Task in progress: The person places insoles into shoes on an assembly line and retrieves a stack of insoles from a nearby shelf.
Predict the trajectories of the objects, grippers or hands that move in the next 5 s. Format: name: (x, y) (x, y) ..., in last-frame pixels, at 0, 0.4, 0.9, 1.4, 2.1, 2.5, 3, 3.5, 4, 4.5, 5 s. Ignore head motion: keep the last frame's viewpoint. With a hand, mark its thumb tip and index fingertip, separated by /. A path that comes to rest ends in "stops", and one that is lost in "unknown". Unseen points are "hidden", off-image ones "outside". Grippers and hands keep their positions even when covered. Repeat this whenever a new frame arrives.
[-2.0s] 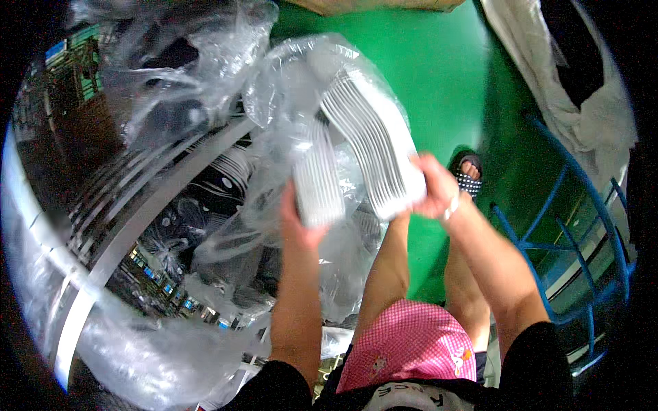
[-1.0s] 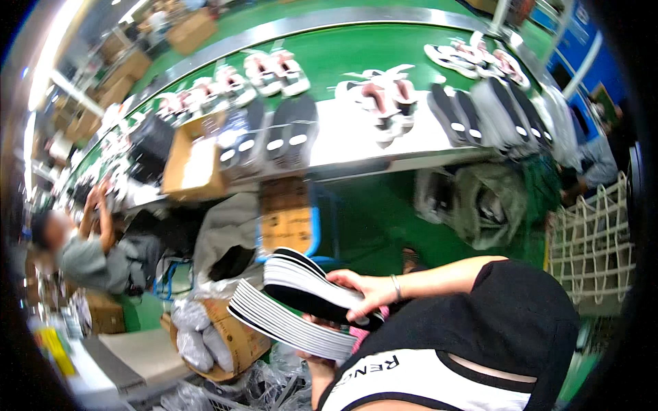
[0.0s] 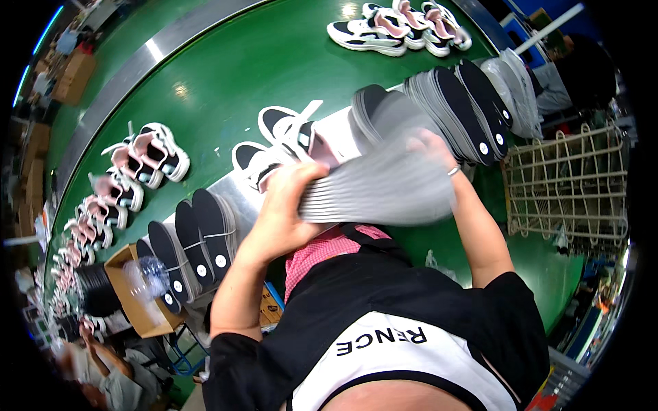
stack of black and grey insoles: (375, 187) (395, 132) (380, 135) (384, 134) (404, 124) stops
stack of black and grey insoles: (403, 113) (434, 139) (409, 120) (411, 111) (422, 108) stops
black, white and pink sneaker: (262, 167) (262, 167) (262, 167) (262, 167) (291, 159) (286, 158) (289, 158) (289, 158) (291, 156) (304, 154) (294, 161)
black, white and pink sneaker: (296, 136) (296, 136) (296, 136) (296, 136) (296, 136) (296, 136) (296, 136) (296, 136) (296, 136) (296, 136) (329, 127)
black insole with round sticker: hidden hidden hidden hidden (390, 115) (299, 153) (304, 158) (309, 154) (310, 153) (318, 160) (306, 178)
left hand: (321, 214)/(326, 173) (390, 133)/(382, 99) (386, 131)/(343, 116) (388, 135)/(347, 114) (305, 171)/(271, 165) (283, 136)/(290, 138) (304, 153)/(294, 140) (304, 161)/(295, 142) (305, 159)/(298, 141) (307, 160)/(302, 144) (290, 174)/(289, 158)
right hand: (411, 137)/(406, 136) (450, 159)/(435, 139) (411, 133)/(423, 121) (417, 138)/(430, 113) (400, 127)/(408, 119) (325, 171)/(326, 167) (333, 174)/(333, 168) (326, 177)/(323, 174) (334, 182)/(328, 172) (343, 193)/(341, 187) (375, 158)/(371, 149)

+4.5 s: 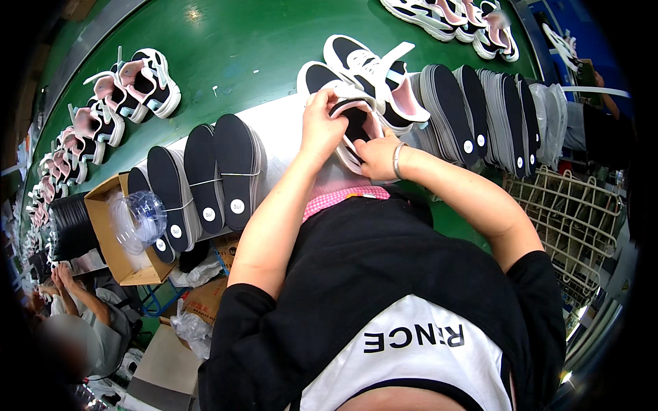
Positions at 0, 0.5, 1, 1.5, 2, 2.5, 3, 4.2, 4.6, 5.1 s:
black, white and pink sneaker: (340, 113) (326, 122) (326, 105) stops
black, white and pink sneaker: (376, 80) (376, 90) (379, 100) (382, 107) (382, 108) (384, 110) (387, 110) (388, 110) (390, 109) (376, 113)
black insole with round sticker: (355, 125) (339, 147) (337, 128) stops
black insole with round sticker: hidden hidden (475, 104) (481, 129) (400, 120) (410, 128) (401, 117) (405, 125) (404, 127) (392, 126)
left hand: (337, 119)/(336, 99) (315, 131)/(319, 112) (388, 119)/(371, 77) (382, 91)/(371, 89) (385, 94)/(376, 95) (385, 95)/(374, 94) (391, 99)/(379, 92) (386, 106)/(376, 99) (386, 109)/(374, 99) (390, 117)/(374, 96)
right hand: (368, 166)/(366, 158) (411, 138)/(409, 127) (466, 114)/(478, 113) (470, 123)/(469, 132) (412, 145)/(418, 146) (424, 155)/(430, 141) (401, 138)/(402, 135) (427, 142)/(419, 131) (418, 154)/(414, 149) (394, 143)/(397, 141)

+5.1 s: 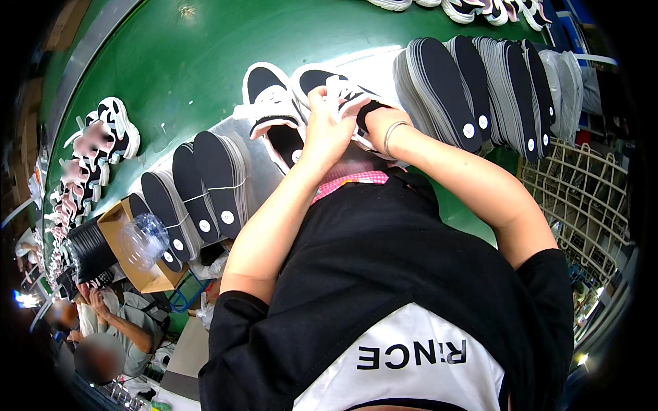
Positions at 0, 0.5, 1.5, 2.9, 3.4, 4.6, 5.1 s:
black, white and pink sneaker: (275, 115) (275, 115) (262, 84) (175, 76) stops
black, white and pink sneaker: (341, 107) (357, 106) (317, 87) (215, 45) stops
black, white and pink sneaker: outside outside outside (323, 82) (340, 84) (330, 92) (337, 88)
black, white and pink sneaker: outside outside outside (380, 40) (395, 86) (412, 78) (412, 78)
black insole with round sticker: (367, 115) (353, 112) (319, 105) (210, 45) stops
black insole with round sticker: hidden hidden hidden hidden hidden (371, 100) (361, 87)
left hand: (353, 114)/(332, 90) (356, 111)/(334, 87) (302, 105)/(268, 78) (346, 116)/(300, 104) (330, 67)/(323, 60) (339, 73)/(330, 65) (348, 97)/(332, 70)
right hand: (369, 136)/(374, 132) (380, 135)/(376, 128) (341, 133)/(335, 120) (368, 115)/(368, 91) (427, 112)/(427, 107) (396, 129)/(398, 111) (358, 112)/(365, 107)

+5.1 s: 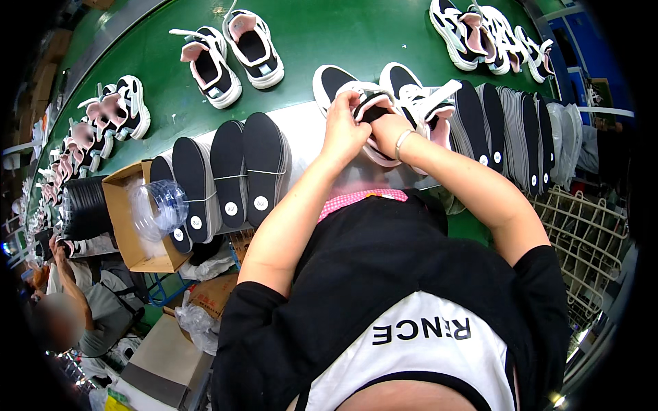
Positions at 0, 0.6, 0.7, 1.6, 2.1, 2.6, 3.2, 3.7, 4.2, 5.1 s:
black, white and pink sneaker: (356, 111) (357, 111) (361, 110) (375, 118) (365, 114) (354, 107) stops
black, white and pink sneaker: (416, 106) (416, 106) (416, 106) (416, 106) (416, 106) (416, 106) (435, 115) (448, 118) (438, 117) (436, 113)
black insole with round sticker: (374, 116) (378, 117) (379, 116) (388, 133) (374, 133) (357, 125) stops
black insole with round sticker: hidden hidden hidden hidden hidden hidden hidden (495, 118) (502, 153) (438, 125)
left hand: (363, 122)/(353, 95) (365, 124)/(363, 98) (365, 124)/(364, 98) (371, 88)/(374, 101) (360, 80)/(368, 94) (390, 150)/(389, 132) (282, 115)/(249, 97) (445, 106)/(433, 93) (434, 93)/(420, 91) (434, 100)/(421, 97)
right hand: (369, 137)/(375, 135) (381, 143)/(373, 128) (382, 146)/(376, 134) (392, 109)/(385, 96) (391, 105)/(392, 105) (417, 147)/(415, 142) (441, 171)/(445, 156) (491, 134)/(501, 129) (500, 146)/(498, 155) (442, 142)/(441, 141)

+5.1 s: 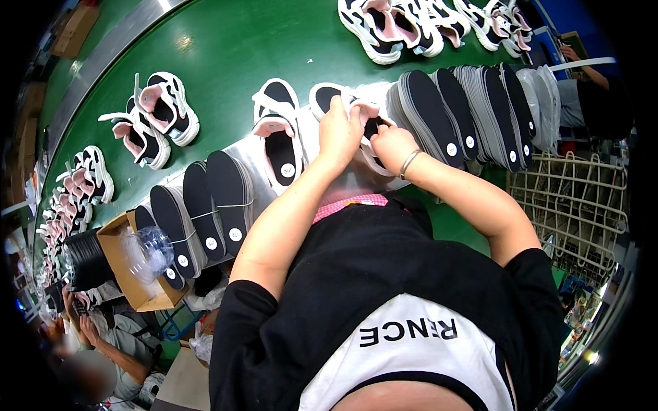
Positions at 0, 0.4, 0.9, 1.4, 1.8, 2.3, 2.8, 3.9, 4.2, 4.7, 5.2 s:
black, white and pink sneaker: (353, 126) (356, 126) (358, 125) (355, 125) (346, 122) (354, 121) (362, 125) (361, 123) (366, 123) (369, 123) (372, 127)
black insole with round sticker: (374, 129) (376, 126) (378, 125) (373, 137) (374, 125) (377, 126) (380, 126) (383, 128) (385, 125) (390, 129) (394, 144)
left hand: (357, 107)/(344, 107) (358, 108)/(345, 109) (358, 105)/(345, 104) (350, 116)/(339, 115) (366, 128)/(367, 110) (367, 137)/(355, 112) (365, 130)/(354, 108) (371, 132)/(363, 110) (371, 126)/(366, 105) (375, 130)/(368, 107) (370, 146)/(363, 123)
right hand: (382, 148)/(383, 146) (384, 149)/(379, 144) (390, 153)/(385, 146) (396, 148)/(390, 138) (376, 149)/(378, 146) (381, 143)/(378, 133) (373, 136)/(374, 141) (389, 148)/(388, 139) (384, 150)/(378, 139) (405, 159)/(402, 151) (409, 144)/(403, 135)

